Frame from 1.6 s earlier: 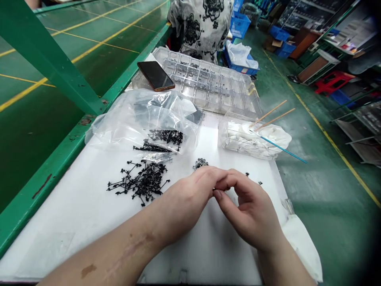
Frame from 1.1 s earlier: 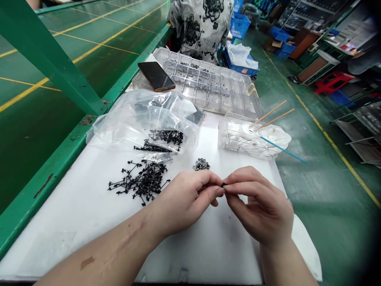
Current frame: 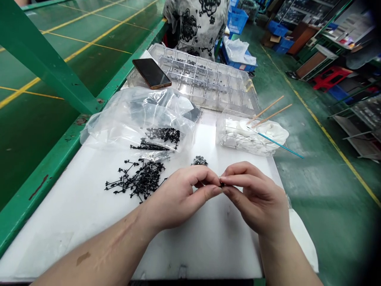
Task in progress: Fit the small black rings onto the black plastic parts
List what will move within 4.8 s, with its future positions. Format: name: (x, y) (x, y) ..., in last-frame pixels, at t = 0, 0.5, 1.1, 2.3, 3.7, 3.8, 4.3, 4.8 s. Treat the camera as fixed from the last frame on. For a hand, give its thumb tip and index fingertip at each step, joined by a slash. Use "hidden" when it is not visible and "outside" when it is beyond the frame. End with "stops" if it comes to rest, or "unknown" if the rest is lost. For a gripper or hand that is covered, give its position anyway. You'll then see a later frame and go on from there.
thin blue brush: (280, 145) (280, 145) (288, 142) (271, 159) (262, 162) (260, 163) (287, 146) (286, 145)
black plastic stem part: (221, 184) (221, 182) (216, 176) (205, 159) (211, 167) (211, 167) (208, 163) (189, 143)
left hand: (221, 189)/(221, 196) (218, 185)/(216, 192) (214, 176)/(210, 186) (204, 164)/(204, 170) (208, 171)/(210, 177) (208, 170)/(210, 177) (206, 166)/(206, 173) (190, 145)/(190, 154)
right hand: (224, 188)/(220, 183) (316, 155)/(328, 157) (308, 146)/(304, 149) (323, 159)/(309, 156) (311, 158)/(298, 158) (308, 158)/(298, 159) (327, 148)/(313, 152) unknown

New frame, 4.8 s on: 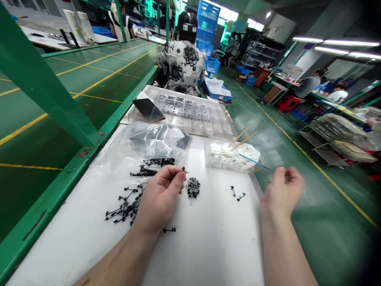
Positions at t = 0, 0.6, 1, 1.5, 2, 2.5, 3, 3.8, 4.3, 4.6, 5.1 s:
black plastic stem part: (183, 169) (185, 171) (188, 173) (207, 193) (211, 196) (210, 197) (211, 200) (209, 197) (202, 196) (203, 190) (204, 191)
small black ring: hidden hidden (203, 191) (217, 195) (214, 195) (211, 196) (212, 200) hidden hidden hidden hidden
left hand: (184, 171)/(184, 178) (188, 172)/(187, 178) (191, 176)/(190, 182) (207, 196)/(208, 203) (208, 199)/(210, 205) (207, 199)/(210, 205) (208, 201)/(211, 208) (210, 199)/(211, 203) (203, 189)/(200, 197) (204, 191)/(201, 201) (204, 194)/(201, 202)

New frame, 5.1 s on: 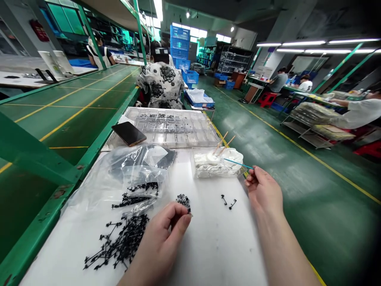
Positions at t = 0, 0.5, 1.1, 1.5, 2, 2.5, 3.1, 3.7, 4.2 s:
thin blue brush: (239, 164) (243, 164) (225, 189) (222, 193) (223, 192) (223, 193) (239, 161) (237, 168) (237, 168)
black plastic stem part: (189, 211) (188, 210) (183, 205) (183, 207) (184, 207) (185, 208) (182, 206) (174, 199) (175, 199)
left hand: (189, 214)/(188, 223) (187, 212)/(187, 221) (182, 212)/(182, 216) (183, 214)/(183, 219) (183, 212)/(184, 217) (184, 212)/(185, 217) (180, 208)/(181, 216) (173, 201)/(174, 209) (175, 202)/(176, 207)
right hand: (253, 165)/(254, 169) (257, 165)/(257, 167) (244, 182)/(243, 185) (242, 182)/(240, 188) (242, 182)/(241, 188) (242, 183)/(242, 189) (254, 163)/(255, 166) (231, 182)/(234, 179) (191, 210)/(191, 214)

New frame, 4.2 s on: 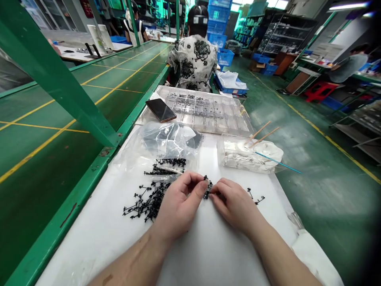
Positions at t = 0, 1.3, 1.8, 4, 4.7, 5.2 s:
black plastic stem part: (205, 179) (223, 198) (224, 200) hidden hidden hidden
left hand: (206, 181)/(205, 187) (221, 203)/(221, 208) (222, 205)/(223, 211) outside (147, 202)/(146, 193) (147, 213)/(149, 201)
right hand: (214, 194)/(213, 197) (230, 201)/(232, 197) (227, 202)/(226, 198) (277, 247)/(266, 234) (180, 211)/(173, 206) (180, 217)/(165, 208)

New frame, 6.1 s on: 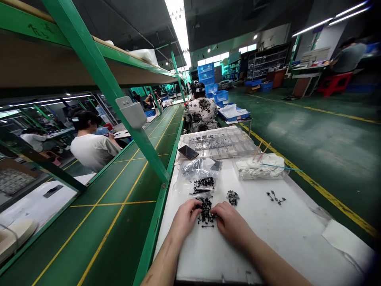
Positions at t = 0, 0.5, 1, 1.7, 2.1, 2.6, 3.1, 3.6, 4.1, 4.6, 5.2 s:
small bunch of black plastic stem parts: hidden hidden hidden (195, 197) (187, 199) (182, 211) (219, 212) (237, 189) (233, 194) (238, 197) (230, 195)
left hand: (203, 207)/(202, 203) (195, 198)/(195, 195) (200, 201)/(200, 198) (195, 198)/(195, 193) (187, 194)/(189, 192) (181, 200)/(182, 199) (221, 209)/(219, 207) (243, 188)/(238, 185) (243, 195)/(237, 191) (241, 199)/(241, 202) (237, 192)/(235, 199)
right hand: (222, 218)/(210, 215) (223, 220)/(210, 213) (222, 218)/(211, 213) (221, 215)/(211, 214) (219, 212)/(212, 210) (217, 226)/(209, 214) (238, 208)/(235, 202) (243, 193)/(238, 190) (242, 196)/(235, 194) (242, 195)/(238, 193) (301, 161)/(315, 165)

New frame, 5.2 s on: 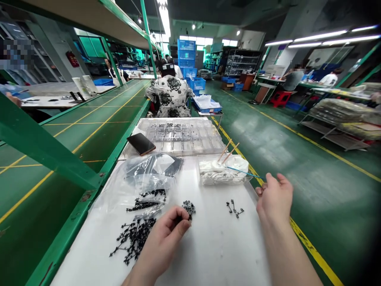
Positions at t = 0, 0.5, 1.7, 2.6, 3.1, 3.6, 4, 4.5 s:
thin blue brush: (243, 172) (241, 172) (226, 188) (219, 196) (234, 171) (227, 176) (219, 182) (219, 182)
small bunch of black plastic stem parts: (181, 219) (179, 219) (173, 218) (174, 218) (172, 218) (173, 213) (173, 214) (178, 216)
left hand: (190, 217)/(187, 224) (189, 217)/(186, 223) (182, 216)/(182, 220) (182, 217)/(181, 220) (181, 215)/(181, 220) (181, 210)/(180, 216) (181, 211)/(180, 215) (186, 214)/(185, 219)
right hand: (264, 171)/(274, 176) (254, 171)/(257, 177) (244, 179)/(247, 179) (239, 183)/(242, 185) (254, 171)/(258, 175) unknown

